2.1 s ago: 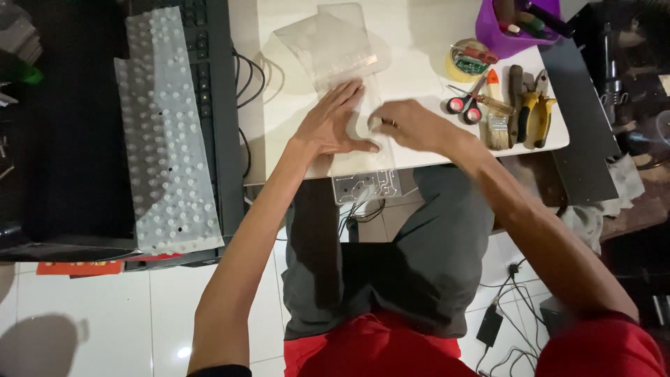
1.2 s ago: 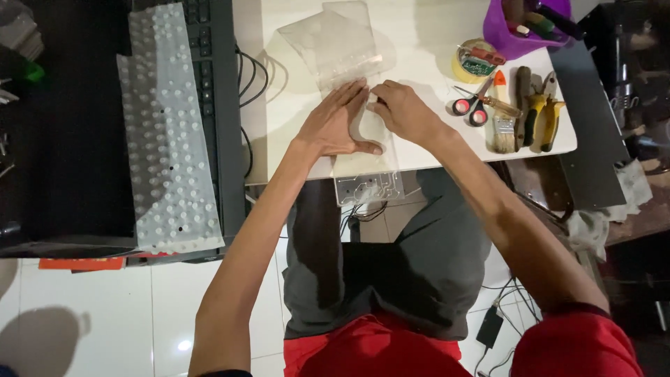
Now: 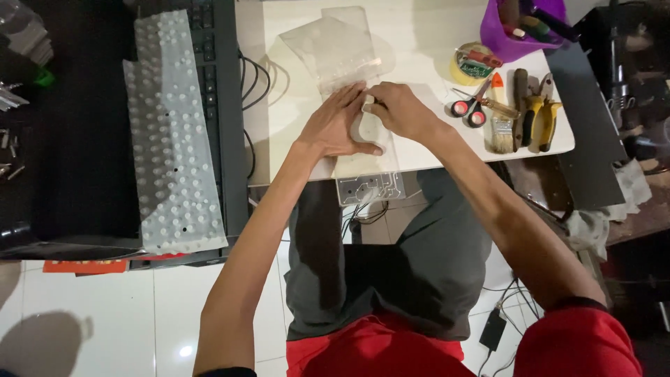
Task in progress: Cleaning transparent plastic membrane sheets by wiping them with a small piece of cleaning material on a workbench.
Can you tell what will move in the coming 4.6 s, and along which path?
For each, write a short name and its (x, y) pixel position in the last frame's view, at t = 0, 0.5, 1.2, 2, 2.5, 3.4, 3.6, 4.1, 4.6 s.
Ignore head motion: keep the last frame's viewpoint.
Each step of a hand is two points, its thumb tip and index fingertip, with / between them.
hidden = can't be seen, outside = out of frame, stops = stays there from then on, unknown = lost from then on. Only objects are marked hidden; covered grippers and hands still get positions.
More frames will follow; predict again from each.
small white eraser: (370, 101) (374, 99) (377, 97) (382, 109) (380, 86) (373, 84) (370, 86) (374, 86) (376, 98)
left hand: (383, 156)/(369, 91) (383, 161)/(368, 92) (385, 162)/(369, 91) (384, 162)/(368, 91) (388, 159)/(370, 92) (410, 191)/(399, 171) (417, 209)/(409, 165) (370, 147)/(365, 150) (362, 155)/(343, 118)
right hand: (368, 106)/(365, 102) (374, 106)/(374, 103) (377, 104)/(374, 101) (383, 113)/(378, 111) (379, 90)/(377, 96) (372, 89)/(374, 95) (371, 90)/(374, 93) (374, 90)/(377, 97) (371, 102)/(374, 101)

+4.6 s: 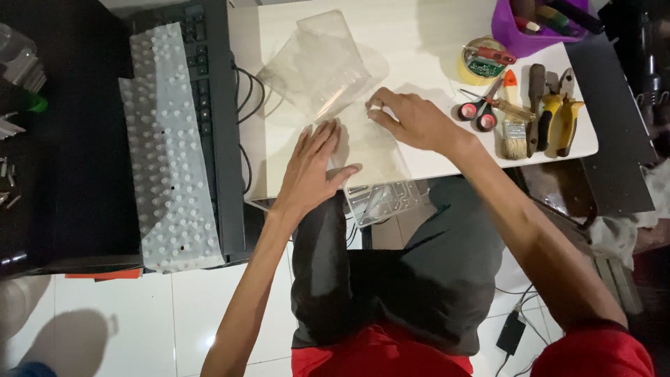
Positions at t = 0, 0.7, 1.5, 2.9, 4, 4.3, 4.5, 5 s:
small white eraser: (375, 107) (372, 113) (375, 130) (375, 105) (376, 108) (379, 154) (374, 115) (375, 131)
left hand: (361, 168)/(342, 128) (371, 162)/(348, 122) (380, 176)/(358, 110) stops
right hand: (369, 112)/(373, 110) (372, 118)/(368, 110) (375, 134)/(372, 126) (374, 111)/(376, 109) (377, 115)/(373, 109) (379, 156)/(375, 153) (375, 124)/(374, 119) (374, 140)/(374, 132)

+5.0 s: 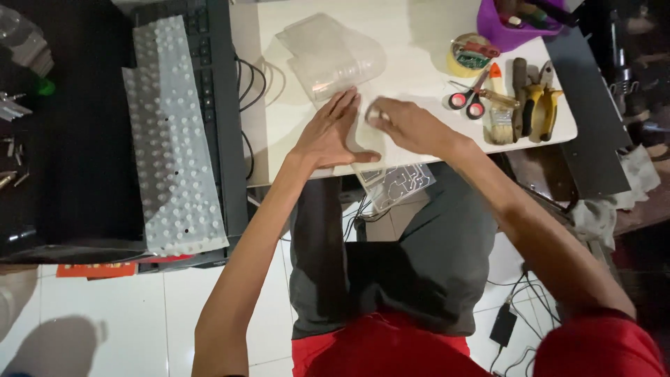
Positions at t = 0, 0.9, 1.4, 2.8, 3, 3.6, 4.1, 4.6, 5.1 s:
small white eraser: (373, 114) (372, 80) (368, 80) (368, 135) (364, 104) (364, 106) (368, 103) (372, 109) (385, 121)
left hand: (380, 162)/(360, 97) (408, 163)/(399, 132) (382, 155)/(380, 154) (379, 158)/(357, 97) stops
right hand: (372, 122)/(372, 116) (370, 86)/(371, 89) (365, 85)/(373, 88) (369, 142)/(368, 138) (364, 117)/(368, 113) (364, 115)/(366, 115) (369, 108)/(368, 108) (374, 117)/(379, 118) (387, 130)/(389, 127)

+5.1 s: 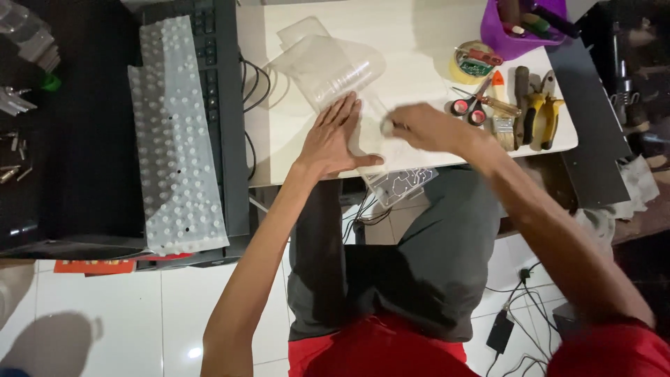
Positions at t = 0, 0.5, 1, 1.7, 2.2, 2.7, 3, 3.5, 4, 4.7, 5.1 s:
small white eraser: (387, 127) (396, 145) (396, 147) (366, 88) (367, 89) (393, 99) (402, 135) (399, 142) (397, 135) (407, 141) (409, 144)
left hand: (383, 164)/(361, 102) (384, 165)/(360, 103) (383, 165)/(359, 104) (405, 182)/(386, 124) (406, 195)/(395, 148) (379, 153)/(381, 142) (400, 167)/(389, 121) (396, 161)/(393, 122) stops
right hand: (389, 136)/(391, 133) (397, 147)/(395, 146) (397, 150)/(392, 145) (362, 91)/(369, 99) (362, 92)/(371, 102) (388, 107)/(390, 106) (402, 141)/(399, 133) (394, 148)/(393, 139) (397, 142)/(396, 136) (404, 148)/(405, 142) (406, 149)/(408, 146)

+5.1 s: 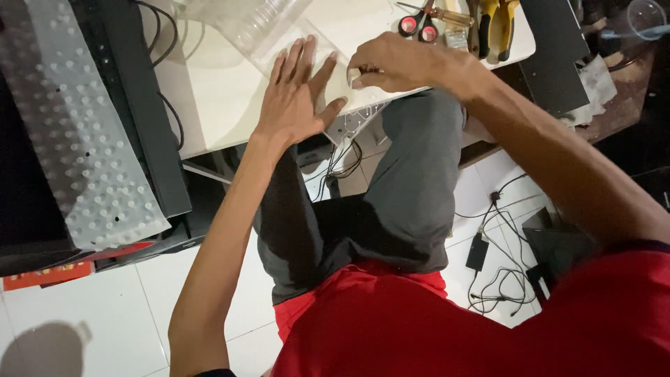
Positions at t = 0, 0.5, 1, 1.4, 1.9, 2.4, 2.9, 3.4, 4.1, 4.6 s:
small white eraser: (354, 75) (355, 81) (351, 76) (349, 65) (340, 55) (335, 61) (337, 56) (340, 65) (306, 17) (309, 23)
transparent keyboard circuit membrane: (288, 50) (289, 56) (289, 52) (293, 51) (282, 44) (281, 43) (280, 48) (279, 48) (283, 42) (278, 37)
left hand: (343, 100)/(335, 54) (345, 99)/(336, 53) (344, 99)/(335, 54) (344, 99)/(335, 52) (344, 100)/(333, 48) (344, 100)/(332, 56) (342, 100)/(332, 55) (344, 101)/(333, 53) (338, 100)/(332, 50) (373, 167)/(363, 155)
right hand: (352, 81)/(354, 78) (353, 85)/(354, 81) (350, 80)/(352, 75) (346, 71)/(343, 62) (342, 58)/(333, 51) (338, 67)/(331, 60) (339, 69)/(339, 63) (345, 76)/(342, 71) (303, 23)/(311, 28) (304, 30)/(312, 37)

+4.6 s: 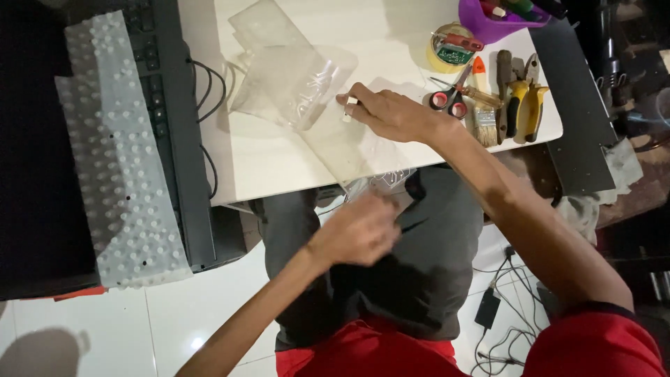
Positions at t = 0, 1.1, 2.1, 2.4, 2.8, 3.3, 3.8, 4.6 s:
small white eraser: (352, 102) hidden (362, 123) (366, 130) (379, 156) (361, 124) (368, 132) (400, 211)
left hand: (398, 239)/(388, 225) (325, 121)/(307, 94) (339, 126)/(345, 103) (347, 131)/(349, 105) (347, 133)/(350, 107) (345, 132)/(350, 107) (346, 135)/(353, 109) (345, 137)/(352, 112)
right hand: (347, 108)/(352, 112) (363, 145)/(355, 127) (364, 130)/(361, 121) (363, 140)/(363, 133) (381, 163)/(380, 157) (364, 132)/(361, 125) (373, 145)/(373, 138) (394, 217)/(390, 211)

